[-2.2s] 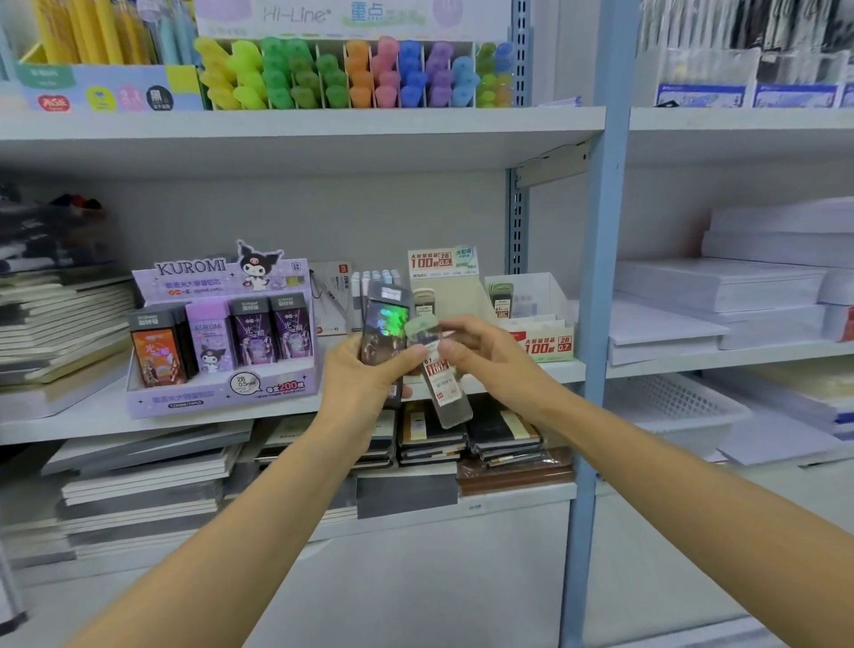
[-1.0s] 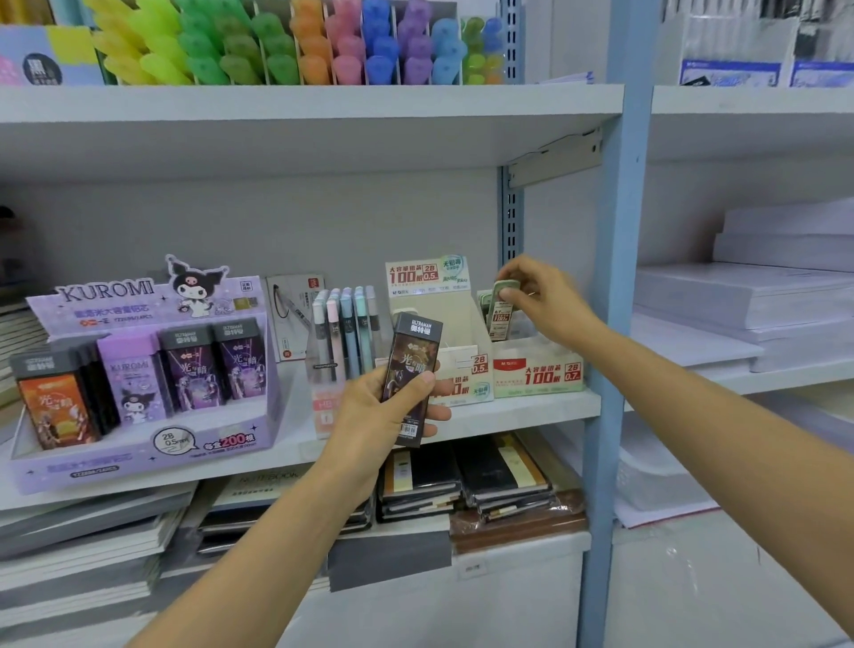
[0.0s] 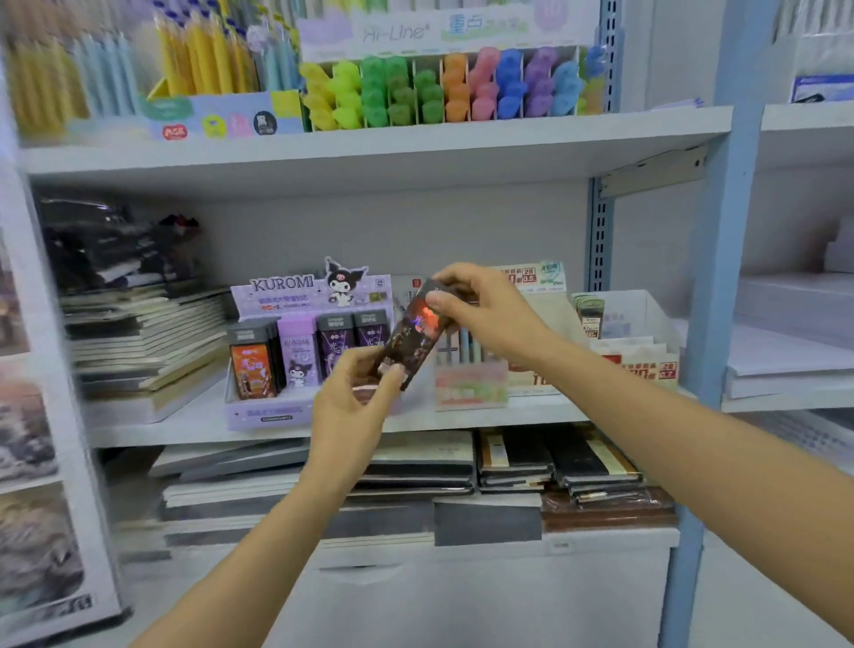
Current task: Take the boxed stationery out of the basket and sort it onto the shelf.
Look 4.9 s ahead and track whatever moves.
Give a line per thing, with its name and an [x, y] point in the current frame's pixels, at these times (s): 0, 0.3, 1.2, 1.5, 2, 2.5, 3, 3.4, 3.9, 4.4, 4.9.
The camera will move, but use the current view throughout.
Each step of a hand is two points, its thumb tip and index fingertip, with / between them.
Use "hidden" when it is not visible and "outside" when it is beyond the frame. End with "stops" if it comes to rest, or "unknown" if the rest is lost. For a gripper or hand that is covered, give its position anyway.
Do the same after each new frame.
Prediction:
dark brown holographic lead case: [415, 334] [357, 325] [336, 347] stops
left hand: [398, 367]/[395, 352] [333, 430]/[320, 380] [325, 442]/[318, 391] [323, 440]/[318, 389] outside/[376, 636] outside outside outside outside outside outside
right hand: [431, 295]/[426, 293] [365, 295]/[362, 290] [330, 322]/[324, 304] [337, 333]/[330, 311] [382, 571]/[369, 569] outside outside outside outside outside outside

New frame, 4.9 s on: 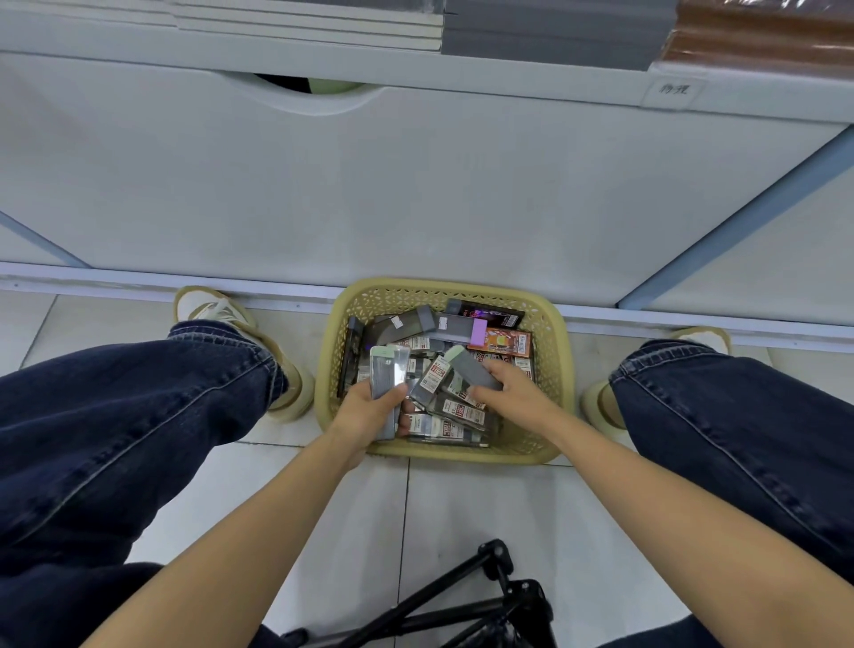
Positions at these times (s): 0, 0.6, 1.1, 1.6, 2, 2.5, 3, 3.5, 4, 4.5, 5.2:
grey lead case with green cap: [383, 387] [373, 384] [374, 375] [386, 368] [384, 364] [378, 361] [406, 308] outside hidden hidden hidden
translucent grey lead case with green cap: [402, 373] [391, 368] [393, 362] [404, 351] [402, 348] [397, 343] [429, 293] outside hidden hidden hidden
grey lead case with green cap and red label: [474, 373] [415, 401] [419, 396] [430, 392] [426, 375] [423, 383] [440, 338] hidden hidden hidden hidden
grey lead case with green cap and red label: [463, 413] [461, 410] [455, 374] [440, 384] [448, 367] [438, 373] [450, 340] outside hidden hidden hidden
left hand: [407, 384]/[409, 386] [403, 384]/[393, 378] [404, 377]/[395, 369] [417, 367]/[418, 362] [418, 361]/[415, 360] [415, 356]/[412, 355] [451, 323]/[440, 325] outside unknown
right hand: [465, 393]/[467, 375] [455, 426]/[464, 400] [458, 379]/[452, 378] [432, 378]/[414, 369] [441, 364]/[439, 356] [437, 368]/[446, 353] [448, 300]/[441, 286] outside unknown

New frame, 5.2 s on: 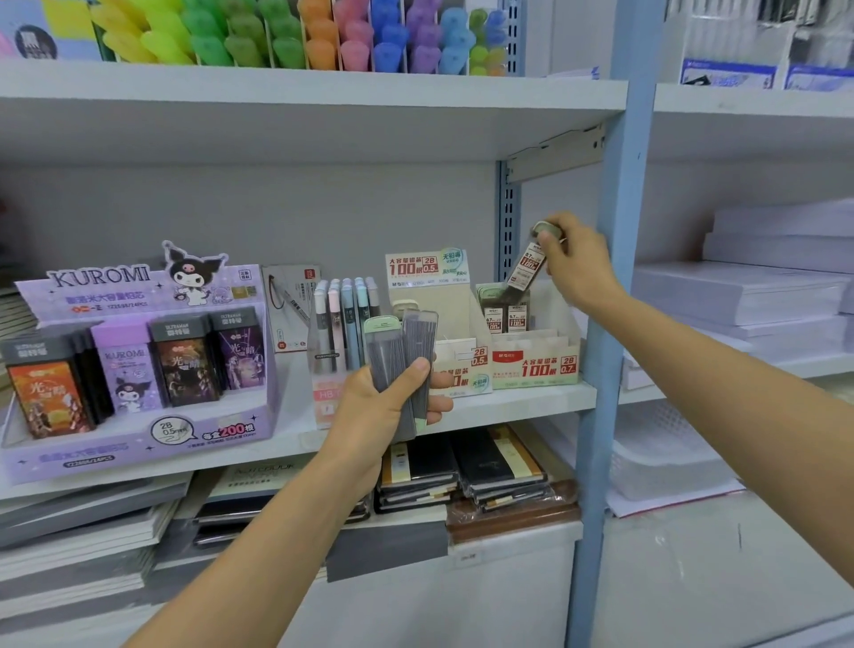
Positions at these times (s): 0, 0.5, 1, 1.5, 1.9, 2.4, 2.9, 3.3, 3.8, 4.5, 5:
grey lead case with green cap: [388, 371] [390, 377] [395, 383] [388, 397] [383, 382] [403, 388] [445, 371] [520, 285] [516, 292] [519, 295] [518, 312]
translucent grey lead case with green cap: [422, 351] [422, 357] [427, 364] [443, 371] [453, 355] [474, 389] [468, 380] [539, 291] [527, 295] [524, 300] [518, 319]
grey lead case with green cap and red label: [528, 263] [524, 292] [526, 311] [526, 311] [526, 311] [526, 311] hidden hidden hidden hidden hidden
left hand: [423, 358]/[430, 354] [422, 364]/[431, 360] [430, 371]/[436, 363] [424, 386]/[431, 385] [418, 355]/[430, 362] [401, 355]/[439, 372] [449, 373]/[468, 354] [477, 374]/[472, 322] [475, 397]/[475, 328] [471, 398]/[476, 330] [460, 411]/[469, 360]
right hand: [542, 228]/[534, 232] [530, 259]/[526, 259] [496, 266]/[495, 259] [462, 365]/[440, 328] [485, 353]/[474, 377] [459, 357]/[447, 340] [463, 342]/[462, 308] [545, 265]/[551, 251] [526, 275]/[521, 259] [527, 277]/[514, 259] [522, 293]/[512, 278]

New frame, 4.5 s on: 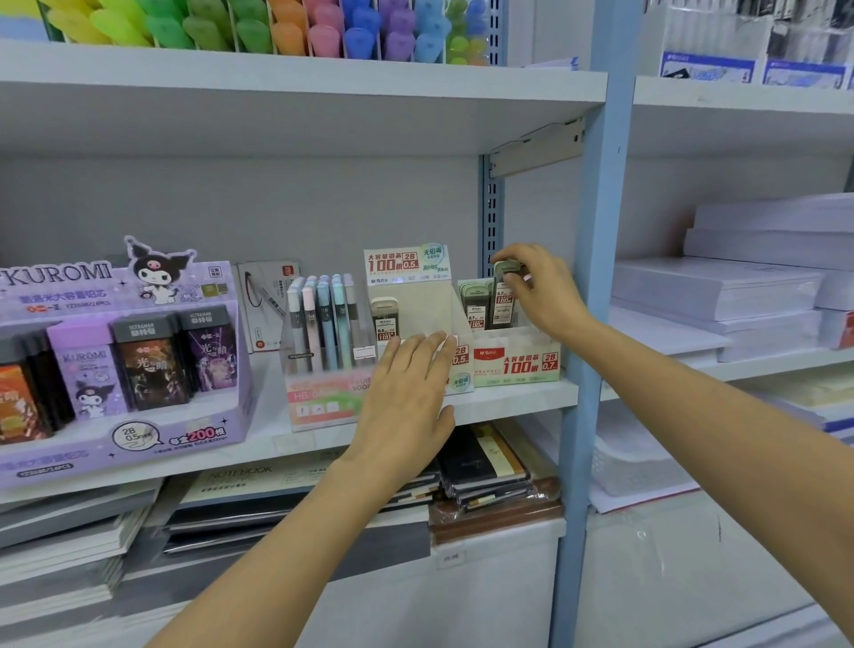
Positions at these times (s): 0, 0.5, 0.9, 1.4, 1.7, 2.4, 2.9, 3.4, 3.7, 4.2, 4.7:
grey lead case with green cap: [500, 291] [500, 309] [500, 309] hidden hidden hidden hidden hidden hidden hidden hidden
lilac Kuromi lead case: hidden hidden outside outside outside outside outside outside outside outside [171, 631]
black holographic lead case: hidden hidden outside outside outside outside outside outside outside outside [255, 643]
left hand: [452, 397]/[456, 328] [440, 411]/[448, 358] outside outside outside outside outside outside outside outside outside/[227, 618]
right hand: [509, 273]/[496, 255] [503, 289]/[493, 275] outside outside outside outside outside outside outside outside [259, 584]/[266, 546]

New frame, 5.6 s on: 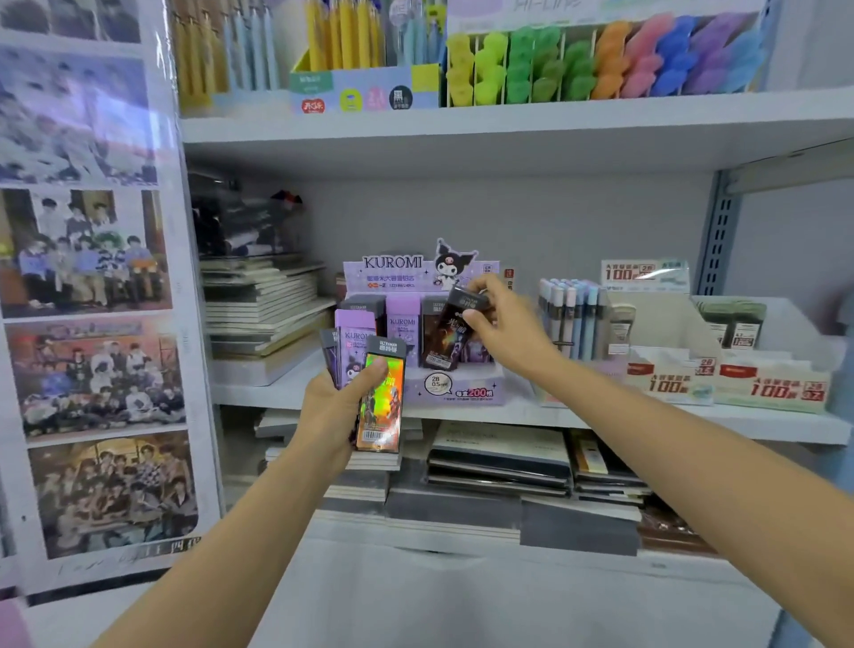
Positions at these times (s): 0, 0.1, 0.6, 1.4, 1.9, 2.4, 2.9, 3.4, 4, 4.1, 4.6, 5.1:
lilac Kuromi lead case: [354, 350] [358, 352] [363, 352] [396, 371] [416, 372] [407, 375] [403, 376] [429, 381] [414, 318] [407, 325] [394, 332] [398, 335]
dark purple holographic lead case: [332, 358] [337, 361] [341, 365] [362, 367] [386, 370] [380, 372] [375, 373] [400, 378] [332, 388] [333, 388] [339, 394] [362, 399]
orange holographic lead case: [382, 394] [384, 396] [389, 398] [481, 321] [488, 321] [477, 329] [472, 334] stops
left hand: [388, 364]/[385, 357] [392, 366]/[389, 362] [395, 368]/[391, 363] [402, 360]/[406, 359] [420, 361]/[419, 355] [408, 363]/[409, 359] [406, 366]/[409, 363] [435, 366]/[437, 364] [343, 371]/[348, 362] [344, 372]/[349, 367] [351, 379]/[354, 372] [379, 383]/[380, 377]
right hand: [465, 310]/[464, 295] [468, 307]/[467, 293] [448, 319]/[445, 298] [509, 292]/[509, 289] [497, 290]/[491, 279] [482, 299]/[474, 287] [480, 304]/[477, 293] [437, 337]/[432, 331] [423, 283]/[424, 273] [412, 292]/[411, 282] [391, 306]/[390, 285] [402, 310]/[400, 300]

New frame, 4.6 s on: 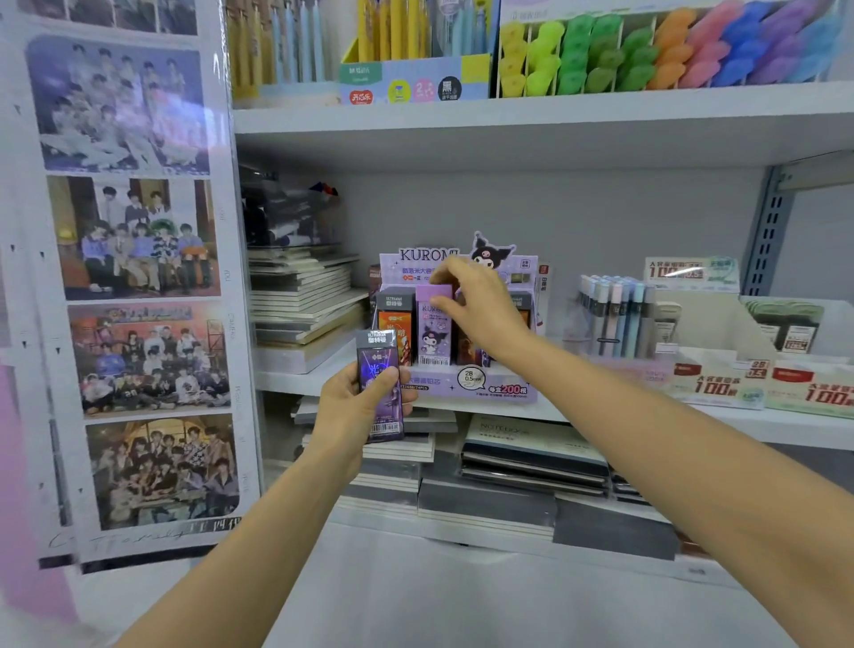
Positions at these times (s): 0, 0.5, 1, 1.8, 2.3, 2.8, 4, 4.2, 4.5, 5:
dark purple holographic lead case: [380, 383] [404, 389] [540, 316] [522, 328] [517, 330] [516, 332] hidden hidden hidden hidden
left hand: [392, 369]/[394, 363] [421, 373]/[421, 368] [476, 376]/[470, 362] [481, 425]/[495, 369] [478, 426]/[494, 369] [490, 430]/[496, 366] outside outside outside outside
right hand: [432, 298]/[431, 277] [446, 302]/[443, 292] [558, 288]/[559, 275] [525, 303]/[519, 288] [521, 307]/[515, 287] [524, 322]/[514, 279] outside outside outside outside

